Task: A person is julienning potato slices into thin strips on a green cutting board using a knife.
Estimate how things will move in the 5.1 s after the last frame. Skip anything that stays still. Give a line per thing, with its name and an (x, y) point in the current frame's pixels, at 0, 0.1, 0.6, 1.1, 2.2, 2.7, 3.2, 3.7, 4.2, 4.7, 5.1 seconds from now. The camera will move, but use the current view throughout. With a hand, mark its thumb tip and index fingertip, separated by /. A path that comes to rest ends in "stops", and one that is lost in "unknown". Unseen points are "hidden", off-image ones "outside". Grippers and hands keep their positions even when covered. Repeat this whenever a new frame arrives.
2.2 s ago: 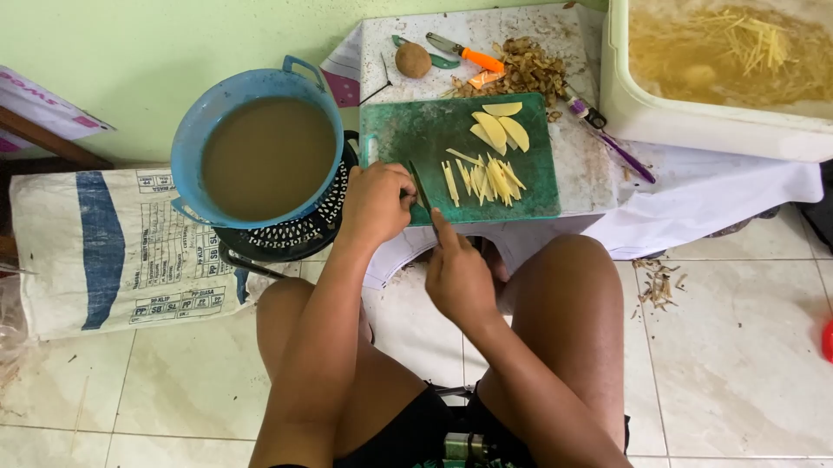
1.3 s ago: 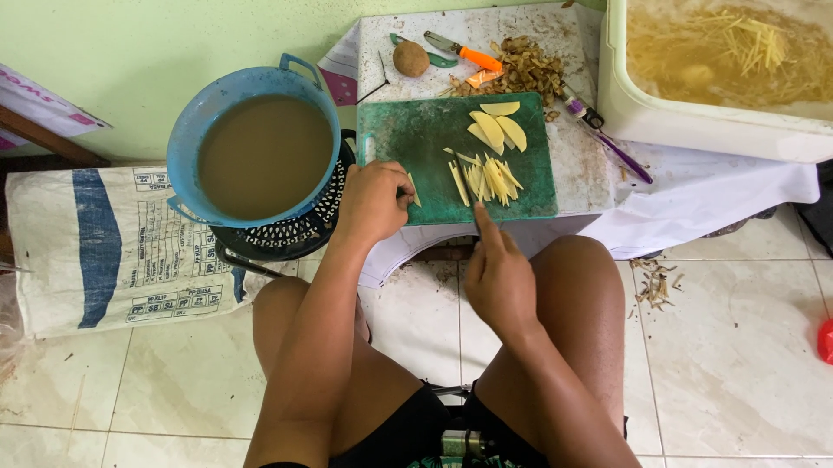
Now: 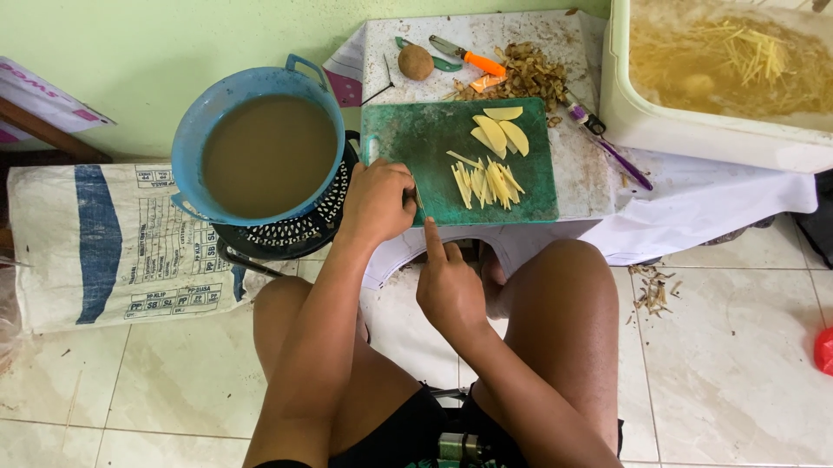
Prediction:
black-handled kitchen knife: (424, 211) (424, 209) (424, 210) (422, 199) (431, 213) (456, 207) (481, 199) (477, 204) (476, 212) (432, 208) (428, 210)
left hand: (408, 202)/(410, 201) (407, 201)/(409, 200) (408, 201)/(410, 200) (407, 199)/(410, 200) (408, 201)/(413, 198) (415, 193)/(421, 181) (442, 206)/(475, 174) (455, 206)/(491, 171) (426, 197)/(431, 169) (412, 201)/(410, 195) (406, 196)/(411, 190)
right hand: (437, 270)/(431, 221) (439, 267)/(432, 220) (437, 269)/(430, 221) (433, 259)/(431, 212) (445, 270)/(438, 228) (473, 260)/(461, 225) (495, 252)/(480, 219) (487, 251)/(476, 218) (478, 250)/(477, 212) (444, 249)/(439, 213) (441, 250)/(433, 215)

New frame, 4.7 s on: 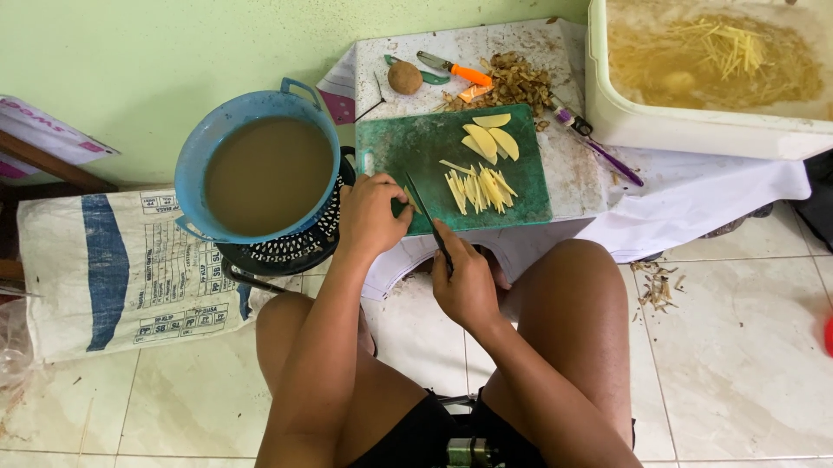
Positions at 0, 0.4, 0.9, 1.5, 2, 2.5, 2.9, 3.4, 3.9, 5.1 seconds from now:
right hand: (441, 254)/(433, 220) (438, 256)/(428, 222) (441, 257)/(431, 223) (437, 262)/(427, 226) (437, 261)/(428, 224) (432, 254)/(426, 219) (442, 272)/(435, 237) (432, 250)/(426, 216) (436, 259)/(429, 227) (441, 260)/(435, 227)

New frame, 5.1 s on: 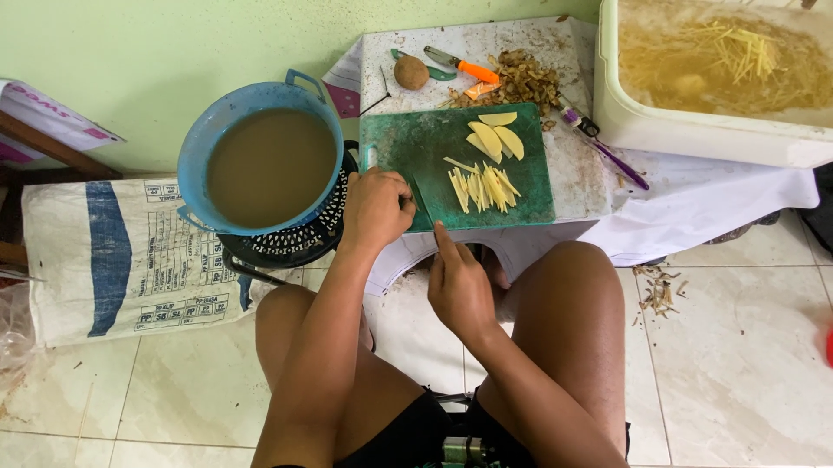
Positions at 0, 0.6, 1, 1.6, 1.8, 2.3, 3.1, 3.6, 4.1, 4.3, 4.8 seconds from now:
black-handled kitchen knife: (431, 217) (466, 205) (470, 210) (440, 212) (426, 218) (422, 223) (422, 219) (420, 206) (422, 217) stops
left hand: (406, 202)/(411, 203) (424, 204)/(443, 183) (434, 213)/(469, 189) (401, 191)/(403, 182) (400, 193)/(402, 191) stops
right hand: (441, 259)/(437, 225) (477, 256)/(470, 220) (476, 261)/(471, 225) (454, 259)/(454, 224) (438, 261)/(436, 225) (434, 266)/(428, 228) (436, 264)/(429, 226) (431, 249)/(425, 214) (432, 262)/(429, 226) stops

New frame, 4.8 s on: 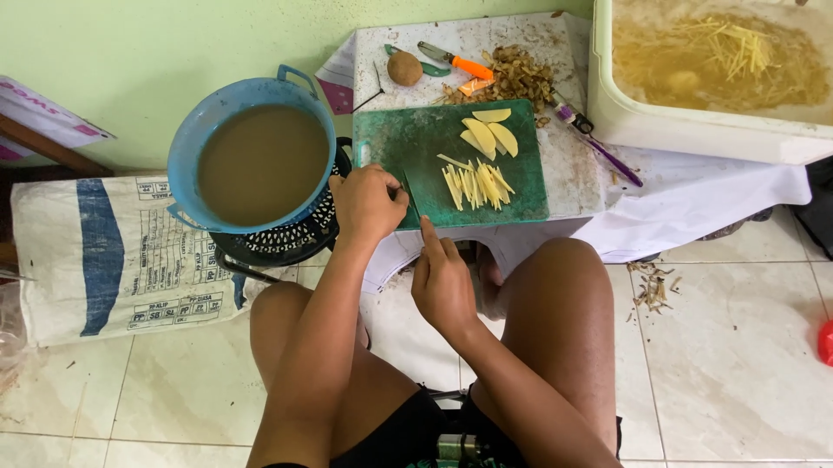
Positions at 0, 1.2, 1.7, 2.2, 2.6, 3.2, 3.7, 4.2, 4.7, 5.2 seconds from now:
black-handled kitchen knife: (418, 212) (415, 214) (414, 217) (414, 214) (416, 219) (437, 227) (422, 220) (470, 203) (472, 208) (473, 213)
left hand: (397, 193)/(399, 192) (396, 194)/(399, 190) (396, 193)/(397, 190) (394, 194)/(398, 190) (394, 193)/(398, 189) (395, 195)/(400, 194) (384, 180)/(392, 172) (425, 193)/(442, 191) (442, 206)/(466, 194) (453, 200)/(483, 192)
right hand: (430, 255)/(425, 221) (430, 261)/(423, 227) (427, 262)/(421, 227) (428, 259)/(422, 225) (429, 261)/(423, 227) (460, 274)/(450, 238) (439, 264)/(431, 229) (478, 256)/(472, 222) stops

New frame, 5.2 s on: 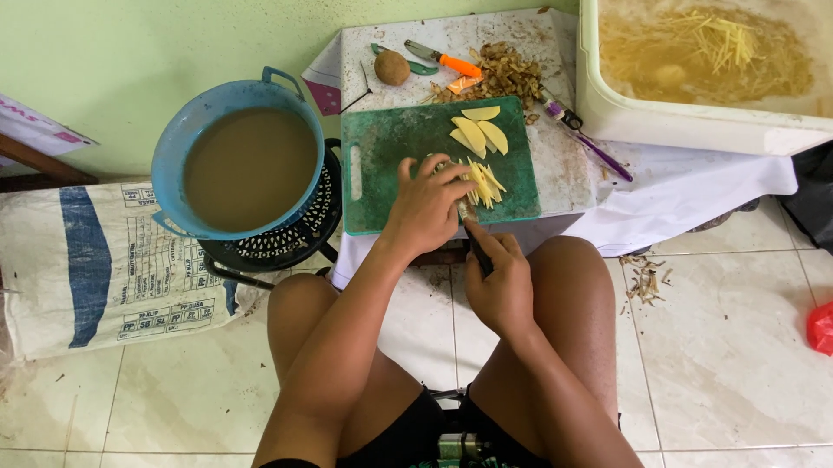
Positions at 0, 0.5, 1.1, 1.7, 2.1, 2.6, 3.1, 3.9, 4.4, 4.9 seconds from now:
black-handled kitchen knife: (465, 212) (514, 186) (510, 187) (505, 188) (505, 189) (445, 208) (422, 214) (427, 219) (421, 224) (420, 223)
thin potato slice: (470, 134) (470, 134) (470, 136) (473, 137) (465, 129) (391, 193) (402, 202) stops
left hand: (444, 199)/(474, 190) (448, 138)/(457, 134) (467, 133)/(468, 127) (482, 131)/(466, 129) (466, 135)/(457, 134) (391, 197)/(393, 196) (398, 206)/(397, 197) (397, 207)/(398, 205) (398, 213)/(403, 209) (402, 216)/(404, 213)
right hand: (477, 255)/(469, 222) (521, 233)/(523, 197) (521, 236)/(521, 200) (514, 234)/(515, 200) (513, 232)/(514, 198) (458, 248)/(457, 215) (439, 251)/(436, 222) (443, 254)/(440, 223) (436, 262)/(428, 228) (438, 262)/(429, 229)

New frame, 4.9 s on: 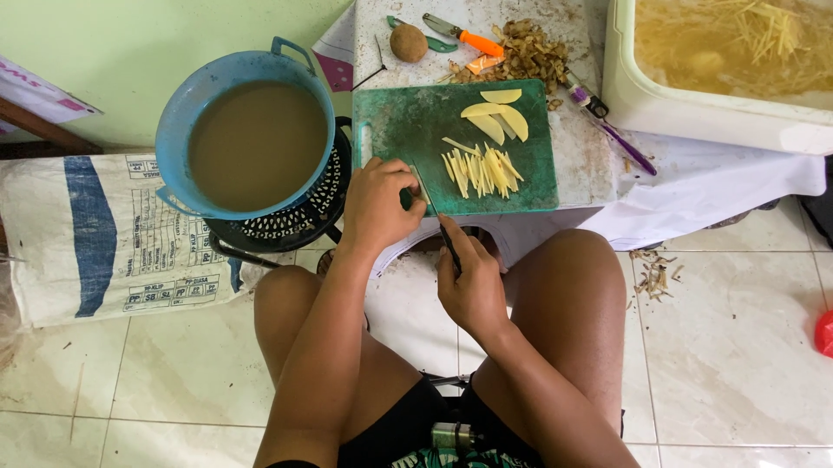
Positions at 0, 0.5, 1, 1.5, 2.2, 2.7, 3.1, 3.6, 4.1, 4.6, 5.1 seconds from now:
black-handled kitchen knife: (433, 211) (432, 210) (433, 211) (432, 211) (432, 212) (427, 201) (427, 205) (436, 224) (427, 202) (457, 202) (461, 186)
right hand: (451, 251)/(443, 217) (449, 254)/(439, 220) (446, 254)/(438, 221) (446, 254)/(438, 221) (445, 258)/(438, 224) (441, 245)/(432, 212) (440, 248)/(434, 215) (456, 281)/(446, 242) (439, 243)/(433, 209) (469, 245)/(463, 212) (476, 238)/(469, 202)

